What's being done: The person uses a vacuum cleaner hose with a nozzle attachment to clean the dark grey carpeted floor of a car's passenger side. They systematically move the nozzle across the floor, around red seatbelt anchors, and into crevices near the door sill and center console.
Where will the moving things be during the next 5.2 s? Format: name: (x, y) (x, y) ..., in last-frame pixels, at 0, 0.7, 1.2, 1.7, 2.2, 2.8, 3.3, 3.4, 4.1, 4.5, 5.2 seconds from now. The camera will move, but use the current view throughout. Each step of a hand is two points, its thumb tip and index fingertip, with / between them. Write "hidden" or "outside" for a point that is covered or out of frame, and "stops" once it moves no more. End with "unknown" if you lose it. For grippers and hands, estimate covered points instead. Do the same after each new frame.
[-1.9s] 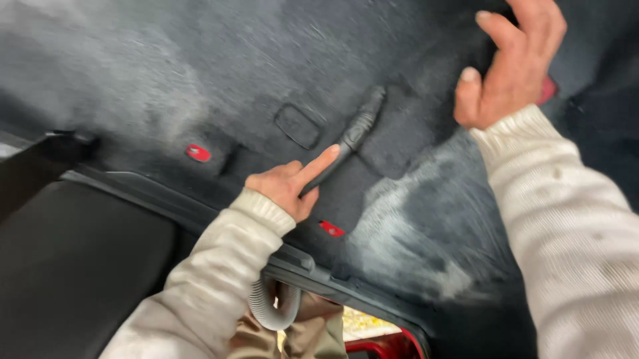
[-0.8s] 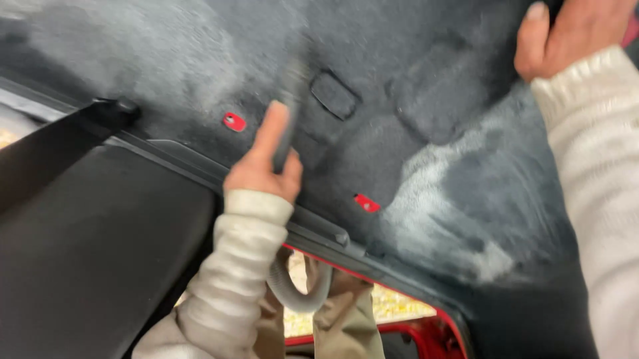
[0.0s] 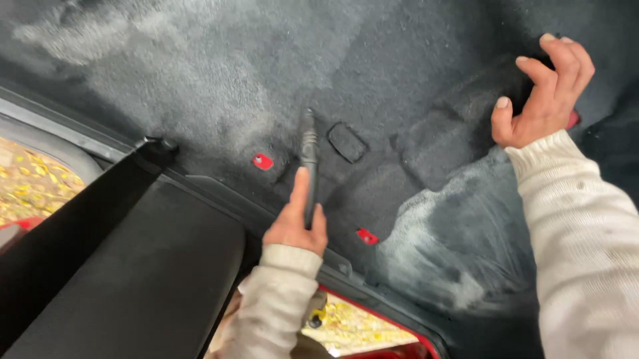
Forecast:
grey vacuum hose with black nozzle: (310, 170) (320, 174) (344, 168) (319, 128) (352, 104) (326, 81) (342, 42) (434, 47) (476, 80) (464, 90) (482, 91)
left hand: (320, 208)/(300, 169) (316, 227)/(317, 180) (346, 214)/(337, 174) (327, 176)/(317, 137) (353, 160)/(351, 116) (340, 127)/(317, 77) (348, 85)/(333, 22) (392, 111)/(406, 47) (469, 104)/(459, 53) (485, 115)/(440, 72) (504, 113)/(453, 69)
right hand: (501, 95)/(524, 62) (509, 96)/(528, 63) (505, 91)/(530, 60) (462, 97)/(466, 57) (465, 102)/(470, 57) (469, 99)/(478, 49) (468, 100)/(469, 67) (468, 98)/(467, 80) (470, 100)/(468, 97) (468, 92)/(467, 89) (463, 99)/(470, 96)

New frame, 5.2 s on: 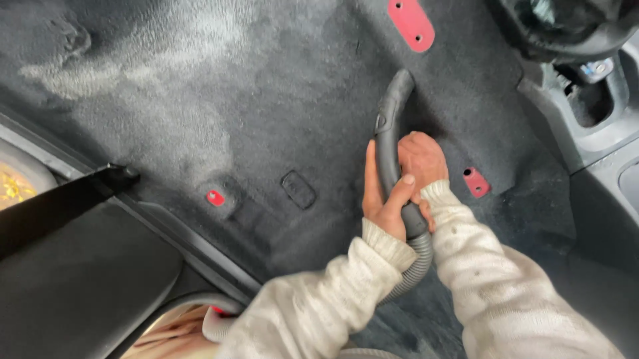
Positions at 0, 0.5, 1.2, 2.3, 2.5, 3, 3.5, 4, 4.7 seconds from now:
grey vacuum hose with black nozzle: (387, 155) (385, 157) (421, 101) (429, 95) (446, 127) (443, 114) (354, 48) (397, 82) (393, 52)
left hand: (400, 173)/(369, 136) (404, 171)/(377, 143) (388, 177)/(416, 119) (392, 147)/(422, 112) (399, 150)/(431, 122) (407, 154)/(438, 118) (359, 83)/(366, 29) (380, 101)/(389, 44) (401, 79)/(391, 15)
right hand: (390, 162)/(396, 161) (393, 172)/(391, 167) (374, 181)/(375, 166) (374, 180)/(379, 168) (370, 183)/(378, 178) (374, 185)/(374, 171) (384, 177)/(382, 168) (382, 175)/(379, 165) (376, 185)/(375, 170)

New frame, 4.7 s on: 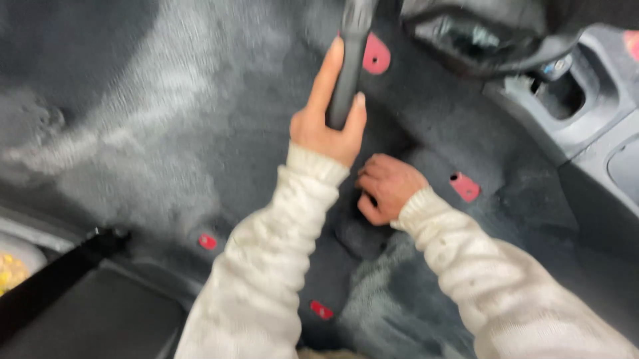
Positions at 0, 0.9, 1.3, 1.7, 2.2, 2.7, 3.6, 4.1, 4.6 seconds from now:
grey vacuum hose with black nozzle: (348, 75) (391, 109) (380, 76) (369, 90) (374, 85) (374, 76) (350, 88) (428, 151) (356, 73)
left hand: (363, 98)/(338, 41) (373, 17)/(359, 4) (410, 77)/(360, 43) (392, 89)/(334, 44) (402, 102)/(343, 58) (417, 76)/(348, 46) (386, 93)/(339, 46) (441, 147)/(371, 93) (408, 91)/(347, 51)
right hand: (364, 199)/(361, 185) (368, 190)/(365, 170) (361, 196)/(359, 174) (367, 177)/(364, 152) (372, 166)/(367, 160) (389, 147)/(372, 148) (424, 151)/(404, 144) (445, 145)/(393, 114) (350, 200)/(354, 166)

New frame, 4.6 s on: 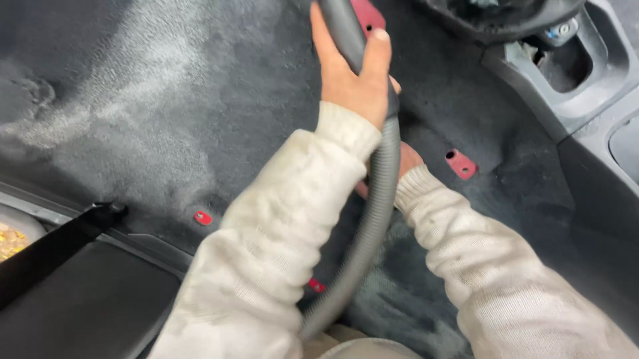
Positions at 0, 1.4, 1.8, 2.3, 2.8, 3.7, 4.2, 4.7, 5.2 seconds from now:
grey vacuum hose with black nozzle: (349, 45) (338, 98) (390, 168) (379, 164) (371, 144) (417, 156) (421, 124) (464, 161) (443, 142)
left hand: (404, 63)/(340, 20) (339, 135)/(316, 53) (370, 184)/(361, 103) (366, 192)/(362, 116) (383, 183)/(378, 109) (394, 175)/(403, 109) (370, 142)/(435, 110) (368, 162)/(462, 145) (387, 151)/(459, 130)
right hand: (347, 180)/(351, 144) (359, 164)/(357, 152) (358, 168)/(362, 160) (358, 166)/(360, 156) (358, 165)/(359, 155) (359, 179)/(355, 166) (353, 168)/(358, 158) (346, 175)/(349, 162) (348, 173)/(346, 155)

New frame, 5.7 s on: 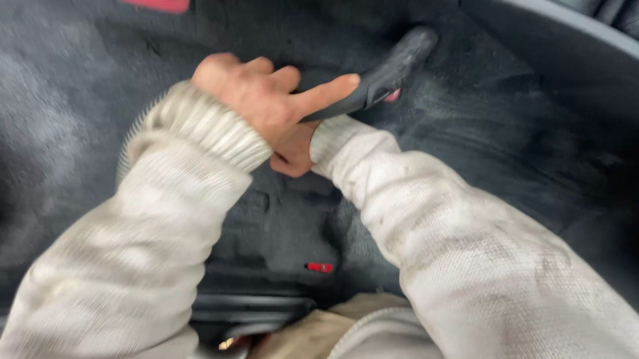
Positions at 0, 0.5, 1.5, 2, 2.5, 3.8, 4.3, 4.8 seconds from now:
grey vacuum hose with black nozzle: (349, 102) (287, 99) (287, 162) (189, 118) (353, 219) (406, 100) (369, 153) (352, 110)
left hand: (282, 140)/(341, 82) (279, 151)/(314, 81) (274, 191)/(252, 132) (243, 148)/(193, 93) (370, 293)/(335, 261) (256, 333)/(262, 328) (255, 319)/(262, 313) (256, 315)/(263, 309)
right hand: (284, 166)/(282, 151) (272, 156)/(258, 146) (273, 154)/(278, 146) (281, 151)/(278, 142) (365, 197)/(340, 188) (403, 122)/(404, 79) (370, 158)/(353, 129) (350, 141)/(344, 102)

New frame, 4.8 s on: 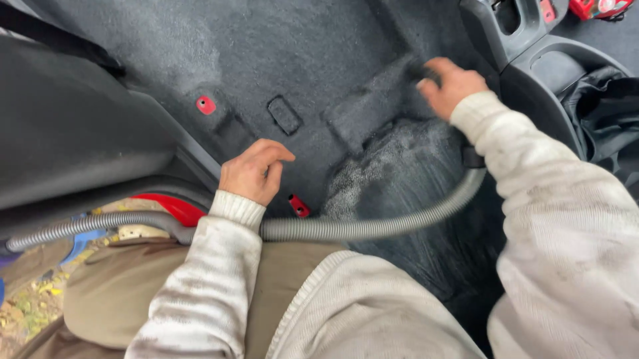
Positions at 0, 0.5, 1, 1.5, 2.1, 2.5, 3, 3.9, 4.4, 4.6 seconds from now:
grey vacuum hose with black nozzle: (427, 76) (401, 66) (375, 83) (399, 106) (385, 110) (426, 117) (380, 148) (344, 132) (342, 144) (327, 100)
left hand: (275, 161)/(285, 160) (273, 158)/(284, 157) (263, 158)/(275, 157) (273, 158)/(284, 157) (269, 163)/(281, 163) (269, 163)/(280, 164) (267, 165)/(279, 167) (268, 160)/(278, 160) (261, 162)/(272, 162) (260, 155)/(270, 154)
right hand: (415, 91)/(420, 74) (394, 81)/(398, 63) (384, 80)/(388, 68) (391, 121)/(393, 99) (377, 125)/(379, 102) (402, 123)/(408, 104) (386, 146)/(389, 123) (342, 148)/(339, 126) (345, 147)/(346, 127) (325, 118)/(327, 103)

